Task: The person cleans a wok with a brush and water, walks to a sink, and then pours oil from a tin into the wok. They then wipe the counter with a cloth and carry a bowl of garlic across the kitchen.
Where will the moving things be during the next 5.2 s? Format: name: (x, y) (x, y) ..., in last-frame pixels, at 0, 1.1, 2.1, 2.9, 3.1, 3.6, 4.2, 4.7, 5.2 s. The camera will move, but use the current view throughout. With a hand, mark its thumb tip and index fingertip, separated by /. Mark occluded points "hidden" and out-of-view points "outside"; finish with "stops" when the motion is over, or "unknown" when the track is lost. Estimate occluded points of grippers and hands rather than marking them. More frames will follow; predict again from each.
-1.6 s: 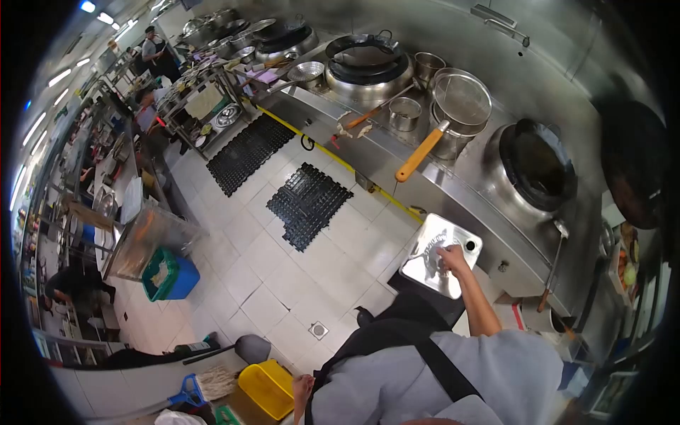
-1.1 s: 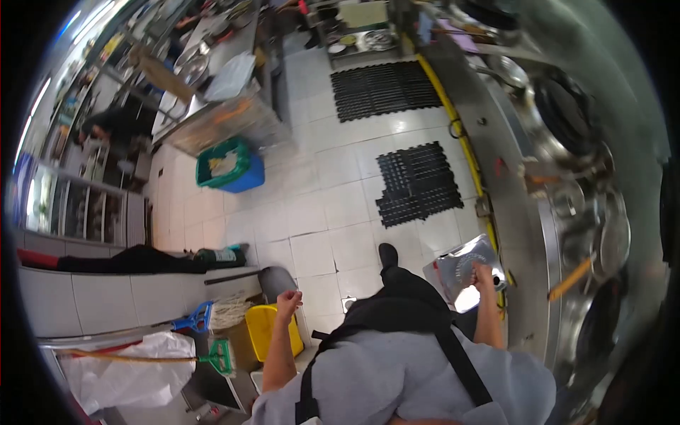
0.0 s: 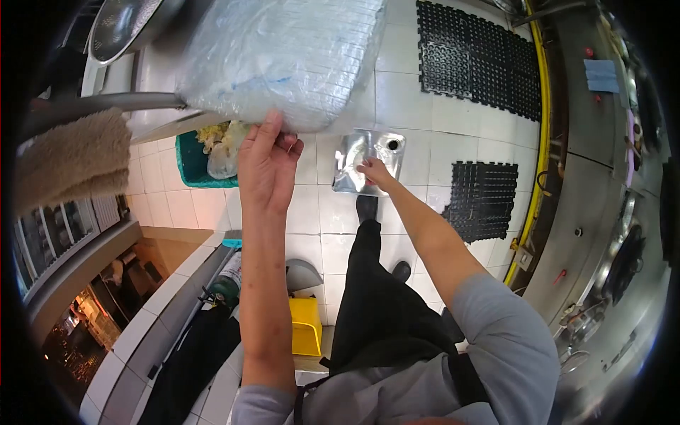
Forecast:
square metal oil tin: (369, 163) hidden hidden hidden hidden hidden hidden (525, 83) (525, 83)
plastic-wrapped white cover: (282, 58) (361, 157) stops
left hand: (273, 118)/(274, 115) (358, 239)/(360, 233) (567, 68)/(554, 50) (609, 62)/(603, 51) (614, 82)/(610, 81) (615, 80)/(612, 81) (610, 54)/(614, 59) outside outside
right hand: (355, 168)/(362, 166) (463, 336)/(462, 338) (565, 188)/(560, 194) (597, 97)/(595, 101) (608, 91)/(607, 100) (617, 79)/(617, 83) (612, 69)/(610, 70) (608, 70)/(605, 78) (613, 69)/(606, 77)

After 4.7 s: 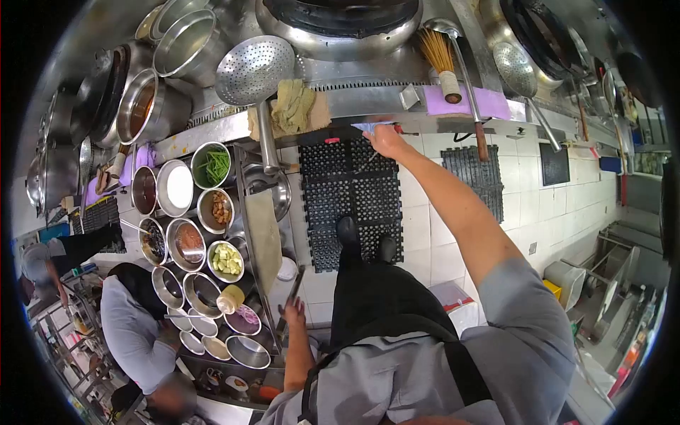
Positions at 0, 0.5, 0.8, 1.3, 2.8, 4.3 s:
cream towel: (262, 236) (266, 240) (299, 275) (492, 326) (447, 167) (259, 250)
left hand: (289, 298)/(288, 295) (278, 282)/(279, 282) (341, 304)/(338, 311) (484, 411)/(492, 375) (484, 231)/(421, 173) (162, 330)/(151, 309)
right hand: (365, 134)/(378, 139) (369, 140)/(382, 146) (405, 217)/(412, 208) (457, 258)/(457, 257) (426, 62)/(422, 59) (377, 174)/(373, 169)

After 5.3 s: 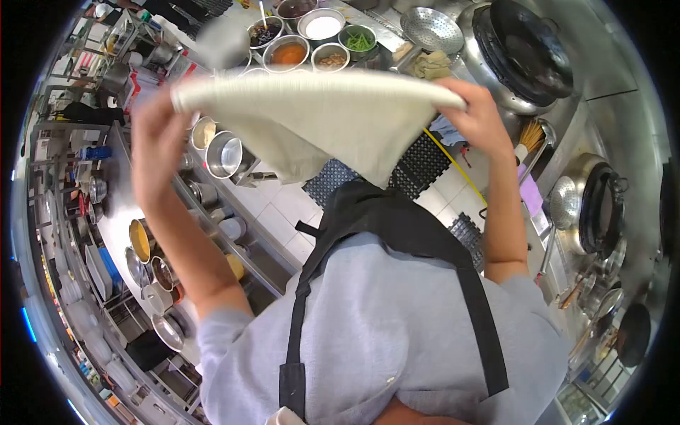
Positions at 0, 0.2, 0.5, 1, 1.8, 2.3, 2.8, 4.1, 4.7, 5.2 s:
cream towel: (319, 117) (356, 147) (364, 172) (301, 134) (304, 126) (301, 137) (306, 147) (313, 129) (309, 114) hidden
left hand: (199, 101)/(204, 88) (225, 158)/(240, 141) (297, 194)/(319, 184) (270, 166)/(267, 161) (293, 172)/(273, 165) (277, 166)/(275, 160) (288, 174)/(288, 171) (286, 146)/(298, 142) (346, 191)/(345, 187) (511, 146)/(514, 144)
right hand: (435, 106)/(430, 92) (478, 120)/(448, 110) (419, 155)/(402, 151) (329, 118)/(322, 110) (343, 116)/(341, 109) (340, 110)/(336, 107) (339, 118)/(339, 116) (292, 142)/(300, 136) (478, 229)/(478, 230) (508, 187)/(520, 189)

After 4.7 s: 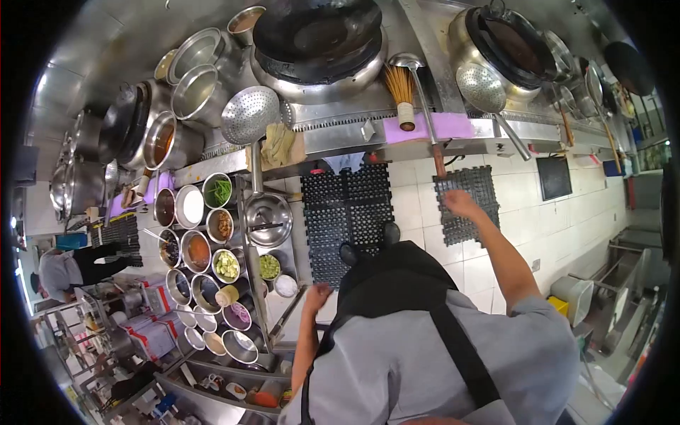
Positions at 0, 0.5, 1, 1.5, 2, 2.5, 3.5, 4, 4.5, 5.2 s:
steel ladle with wooden grip: (425, 112) (425, 108) (265, 23) (188, 49) outside outside (428, 98) (432, 118) (432, 118) hidden
left hand: (331, 288)/(329, 284) (380, 146)/(382, 137) (262, 185)/(262, 166) (209, 184)/(208, 172) (239, 110)/(245, 108) (316, 62)/(323, 68) (355, 129)/(361, 132) (476, 166)/(475, 164) (643, 248)/(637, 256) (617, 209)/(615, 209)
right hand: (444, 202)/(445, 201) (428, 148)/(438, 135) (291, 63)/(293, 60) (190, 45)/(194, 42) outside outside (434, 149)/(442, 128) (473, 208)/(475, 200) (556, 252)/(556, 247) (525, 289)/(522, 292)

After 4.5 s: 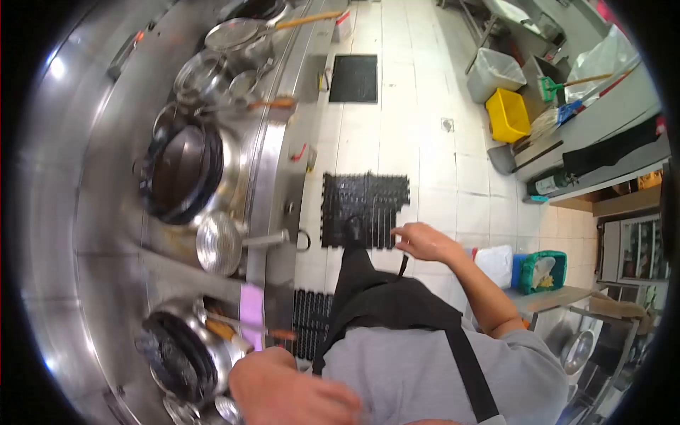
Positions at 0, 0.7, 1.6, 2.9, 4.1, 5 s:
left hand: outside (379, 51)/(379, 51) outside outside outside outside
right hand: (400, 246)/(396, 234) (460, 203)/(460, 210) outside outside outside outside

